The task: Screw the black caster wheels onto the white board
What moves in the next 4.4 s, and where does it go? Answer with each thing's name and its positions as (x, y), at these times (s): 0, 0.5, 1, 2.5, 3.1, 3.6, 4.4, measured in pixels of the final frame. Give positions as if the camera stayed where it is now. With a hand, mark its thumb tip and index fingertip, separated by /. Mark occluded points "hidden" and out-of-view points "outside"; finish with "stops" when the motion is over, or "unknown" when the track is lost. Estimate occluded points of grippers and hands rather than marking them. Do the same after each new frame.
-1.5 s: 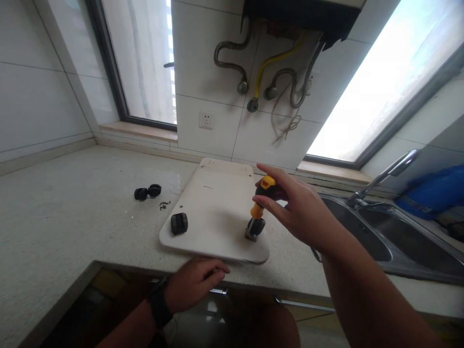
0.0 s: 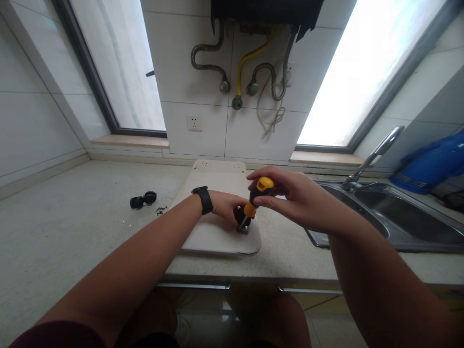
yellow and black screwdriver: (255, 199) (252, 200) (252, 198) (239, 189) stops
left hand: (236, 230)/(252, 218) (239, 233)/(248, 221) (236, 230)/(252, 222) (241, 210)/(244, 205) stops
right hand: (253, 199)/(246, 182) (249, 202)/(244, 186) (249, 200)/(244, 178) (251, 232)/(254, 238) (254, 224)/(254, 228) (253, 219)/(247, 221) (250, 227)/(245, 222)

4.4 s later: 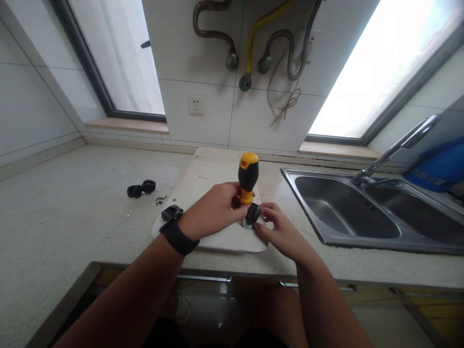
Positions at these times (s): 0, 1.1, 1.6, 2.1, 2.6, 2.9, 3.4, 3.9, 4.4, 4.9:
left hand: (249, 207)/(254, 201) (248, 207)/(253, 199) (249, 207)/(254, 199) (249, 211)/(254, 199) (238, 274)/(237, 276) (234, 259)/(242, 215) (231, 253)/(245, 222) (230, 251)/(246, 222) (230, 250)/(245, 224) (236, 255)/(248, 212)
right hand: (256, 224)/(251, 218) (257, 222)/(252, 222) (259, 220)/(257, 212) (264, 178)/(242, 156) (259, 177)/(241, 161) (262, 184)/(244, 163) (262, 185)/(240, 159) (253, 180)/(247, 159) (252, 179)/(236, 155) (254, 179)/(244, 158)

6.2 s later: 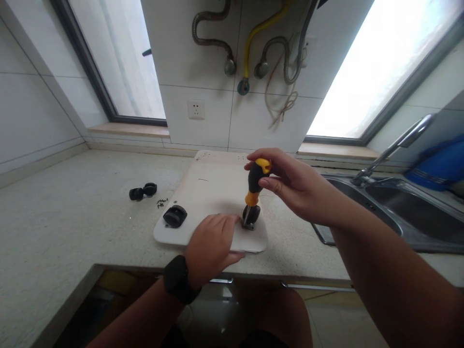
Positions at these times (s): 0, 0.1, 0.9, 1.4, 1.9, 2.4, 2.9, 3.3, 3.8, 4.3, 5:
left hand: (241, 252)/(243, 218) (238, 249)/(244, 219) stops
right hand: (260, 179)/(247, 160) (257, 178)/(244, 159) (249, 179)/(252, 162) (252, 182)/(234, 158) (249, 181)/(232, 149) (245, 180)/(232, 148) (240, 177)/(247, 162) (242, 179)/(253, 165) (250, 186)/(236, 165) (244, 179)/(247, 158) (246, 177)/(247, 149)

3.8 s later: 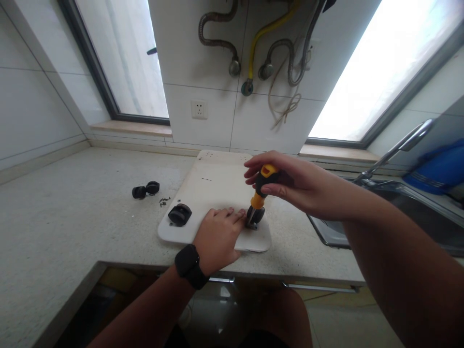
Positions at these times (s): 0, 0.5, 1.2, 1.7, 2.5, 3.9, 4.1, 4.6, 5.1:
yellow and black screwdriver: (261, 191) (263, 187) (262, 187) (262, 188) (262, 189) (255, 194) (259, 191) (255, 198) (260, 205)
left hand: (239, 246)/(248, 217) (238, 246)/(248, 217) (239, 248)/(249, 218) (239, 247)/(248, 217) (239, 248)/(249, 218) (238, 247)/(248, 218) (238, 249)/(248, 219) (237, 253)/(247, 222) (237, 256)/(247, 225)
right hand: (259, 186)/(245, 166) (252, 179)/(254, 158) (254, 178)/(254, 150) (249, 176)/(264, 170) (254, 180)/(252, 159) (251, 191)/(242, 172) (247, 181)/(259, 170) (254, 193)/(243, 173) (248, 197)/(261, 187)

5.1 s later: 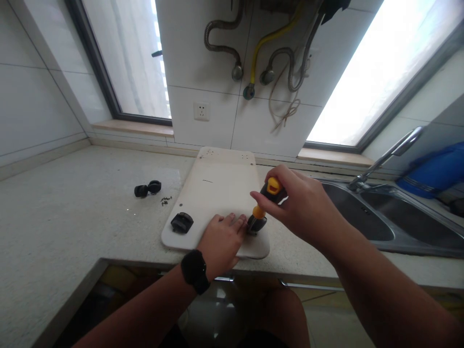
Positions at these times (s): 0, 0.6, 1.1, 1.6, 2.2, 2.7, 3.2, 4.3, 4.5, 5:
yellow and black screwdriver: (264, 203) (264, 201) (326, 209) (322, 244) (314, 250) (310, 252) (305, 254) (308, 259) stops
left hand: (239, 253)/(249, 224) (240, 254)/(249, 224) (240, 251)/(250, 222) (232, 249)/(246, 224) (166, 238)/(160, 256) (161, 202)/(159, 202) (161, 203)/(160, 203) (260, 231)/(263, 232) (260, 230)/(263, 231) (265, 240)/(268, 241)
right hand: (252, 195)/(264, 186) (253, 194)/(262, 180) (340, 188)/(354, 178) (348, 231)/(345, 233) (315, 232)/(315, 233) unknown

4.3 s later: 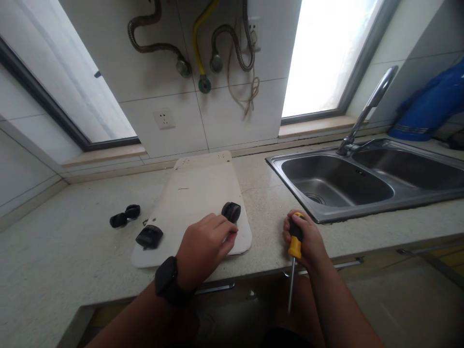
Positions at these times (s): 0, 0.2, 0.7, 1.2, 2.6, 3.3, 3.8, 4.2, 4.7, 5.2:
yellow and black screwdriver: (295, 248) (297, 248) (296, 249) (254, 212) (231, 260) stops
white board: (199, 204) (199, 204) (199, 204) (201, 204) (192, 207) stops
black caster wheel: (231, 212) (231, 212) (231, 212) (230, 213) (164, 242) stops
small dark screw: hidden hidden hidden (228, 234) (164, 272) (165, 258) stops
left hand: (233, 234)/(235, 235) (233, 233)/(235, 233) (233, 245)/(237, 246) (228, 235)/(231, 236) (164, 275)/(164, 279) (163, 262)/(166, 264) (163, 261)/(168, 262) (161, 264)/(172, 255) (162, 269)/(171, 261) (162, 271)/(170, 263)
right hand: (291, 215)/(291, 217) (292, 214)/(291, 215) (288, 218)/(288, 218) (238, 222)/(240, 208) (207, 223)/(217, 228) stops

